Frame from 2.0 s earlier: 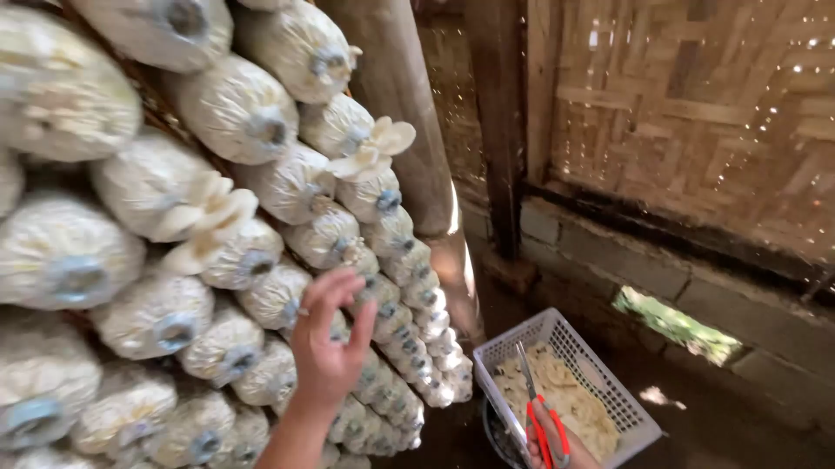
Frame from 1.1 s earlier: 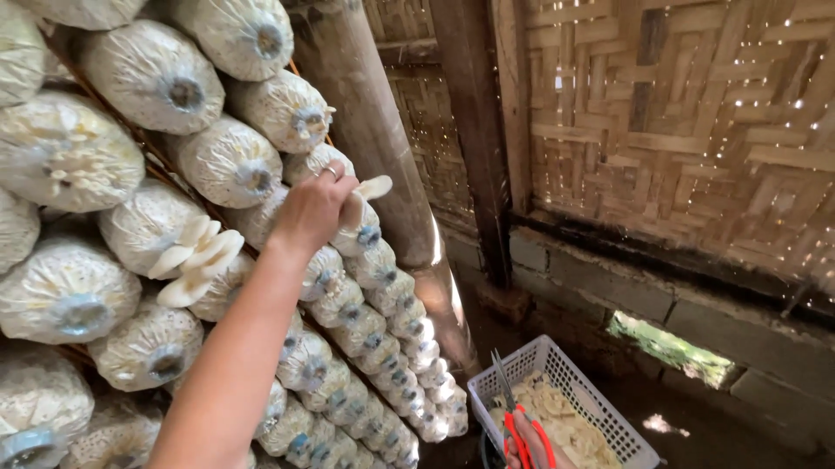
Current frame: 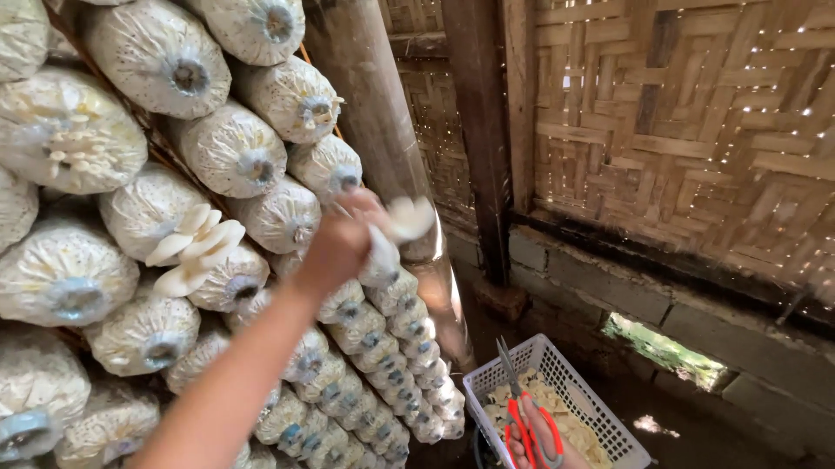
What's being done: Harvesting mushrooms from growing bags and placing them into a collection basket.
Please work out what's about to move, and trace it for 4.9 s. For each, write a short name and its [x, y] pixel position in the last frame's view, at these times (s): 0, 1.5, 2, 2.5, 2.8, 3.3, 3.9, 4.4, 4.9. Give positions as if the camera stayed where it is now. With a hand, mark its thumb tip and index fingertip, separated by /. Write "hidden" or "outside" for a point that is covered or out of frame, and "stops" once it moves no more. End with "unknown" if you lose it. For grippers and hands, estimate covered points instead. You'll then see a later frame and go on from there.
red-handled scissors: [519, 401] [547, 451] [558, 455] [557, 452] [566, 450] [560, 459] [562, 463] [563, 446] [563, 443]
small white oyster mushroom cluster: [395, 232] [511, 399] [527, 407] [532, 396] [528, 400] [535, 410] [525, 402] [536, 403] [530, 398]
left hand: [384, 223]/[385, 238] [504, 423]/[508, 423] [529, 419]/[522, 425] [517, 407]/[518, 414] [530, 422]/[524, 420] [527, 427]/[522, 421] [516, 412]/[516, 414] [525, 414]/[524, 420] [526, 409]/[525, 412]
right hand: [521, 394]/[516, 439] [535, 455]/outside [544, 459]/outside [544, 456]/outside [553, 450]/outside [542, 463]/outside [554, 465]/outside [549, 445]/outside [549, 444]/outside

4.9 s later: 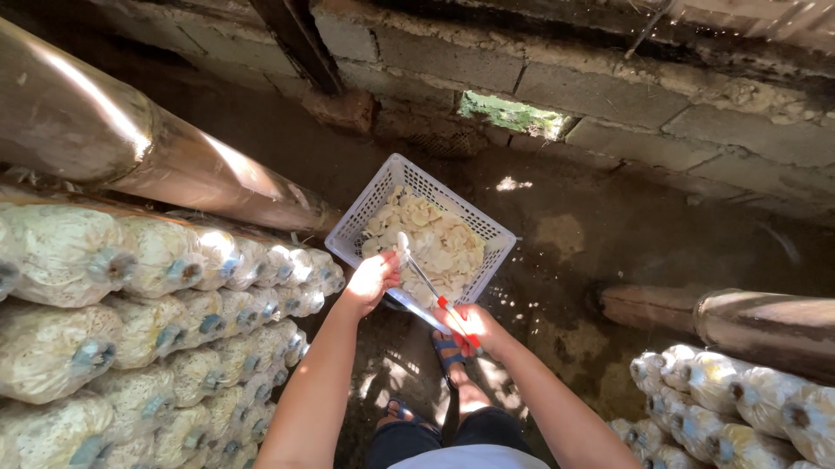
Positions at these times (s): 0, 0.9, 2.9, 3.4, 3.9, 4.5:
red-handled scissors: [442, 302] [462, 334] hidden hidden [381, 269] [420, 350]
white oyster mushroom cluster: hidden hidden outside outside [336, 371] [345, 277]
left hand: [400, 257]/[400, 255] [372, 322]/[382, 310] unknown
right hand: [429, 312]/[450, 338] [452, 339]/[471, 357] unknown

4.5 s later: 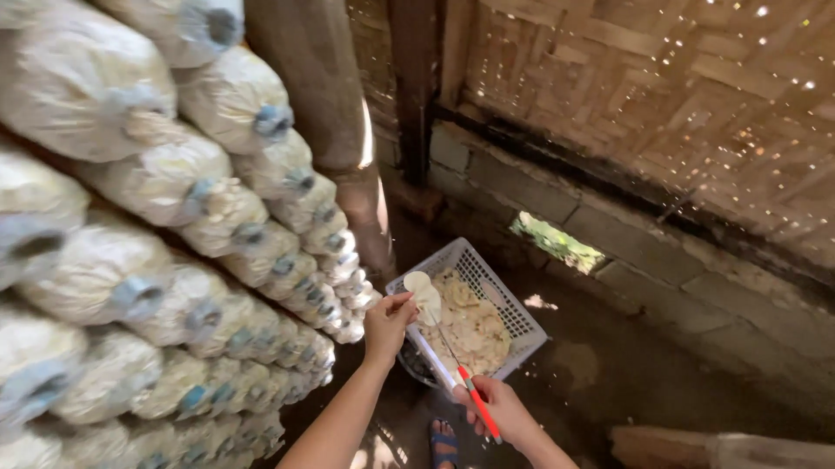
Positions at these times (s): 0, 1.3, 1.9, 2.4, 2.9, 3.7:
red-handled scissors: [465, 375] [486, 356] [488, 340] [491, 339] [494, 337] [500, 342]
white oyster mushroom cluster: [421, 297] [465, 301] [474, 292] [478, 292] [474, 278] [475, 306]
left hand: [413, 301]/[414, 295] [454, 305]/[456, 299] [461, 301]/[466, 298] [465, 299]/[470, 298] [463, 288]/[464, 283] [473, 304]/[477, 300]
right hand: [457, 386]/[465, 401] [482, 349]/[484, 390] [483, 334]/[488, 373] [482, 335]/[492, 372] [488, 333]/[490, 370] [490, 341]/[500, 369]

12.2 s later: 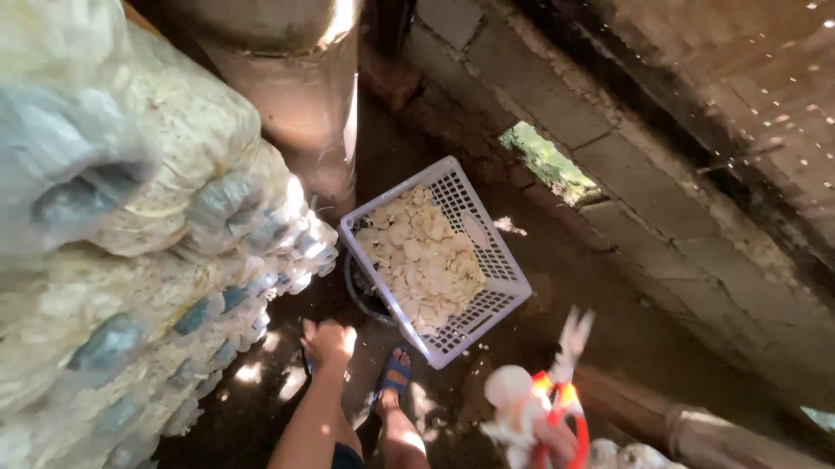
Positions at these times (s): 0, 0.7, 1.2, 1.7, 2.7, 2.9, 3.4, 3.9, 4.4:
red-handled scissors: hidden [473, 341] [491, 354] [483, 421] [501, 355] [498, 346] [502, 350] [492, 359] [489, 353]
large white oyster mushroom cluster: hidden [428, 372] [370, 359] [420, 321] [454, 262] [467, 264] [425, 253] stops
left hand: [343, 323]/[340, 320] [424, 399]/[422, 373] [380, 388]/[371, 373] [412, 338]/[409, 315] [444, 282]/[436, 278] [447, 277]/[457, 282] [426, 270]/[421, 261] [419, 273]/[418, 253] [418, 271]/[422, 250]

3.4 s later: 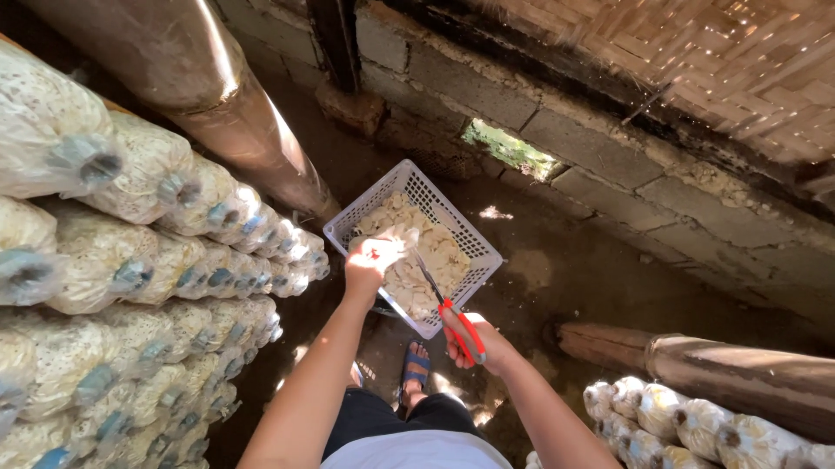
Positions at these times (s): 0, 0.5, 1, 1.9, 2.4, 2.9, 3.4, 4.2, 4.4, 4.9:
red-handled scissors: [446, 306] [438, 314] [437, 310] [441, 312] [448, 305] [450, 303] [451, 302] [459, 287] stops
large white oyster mushroom cluster: [389, 248] [389, 248] [390, 251] [412, 236] [417, 224] [430, 231] [433, 235] [432, 244] stops
left hand: [393, 261]/[387, 254] [384, 263]/[381, 247] [385, 263]/[387, 246] [399, 247]/[398, 239] [399, 236]/[401, 231] [406, 242]/[409, 234] [411, 245]/[411, 240] [419, 245]/[426, 243] stops
right hand: [441, 310]/[449, 342] [430, 318]/[440, 347] [427, 314]/[439, 346] [437, 312]/[436, 347] [446, 304]/[444, 339] [449, 303]/[444, 338] [451, 303]/[443, 336] [460, 287]/[464, 320] stops

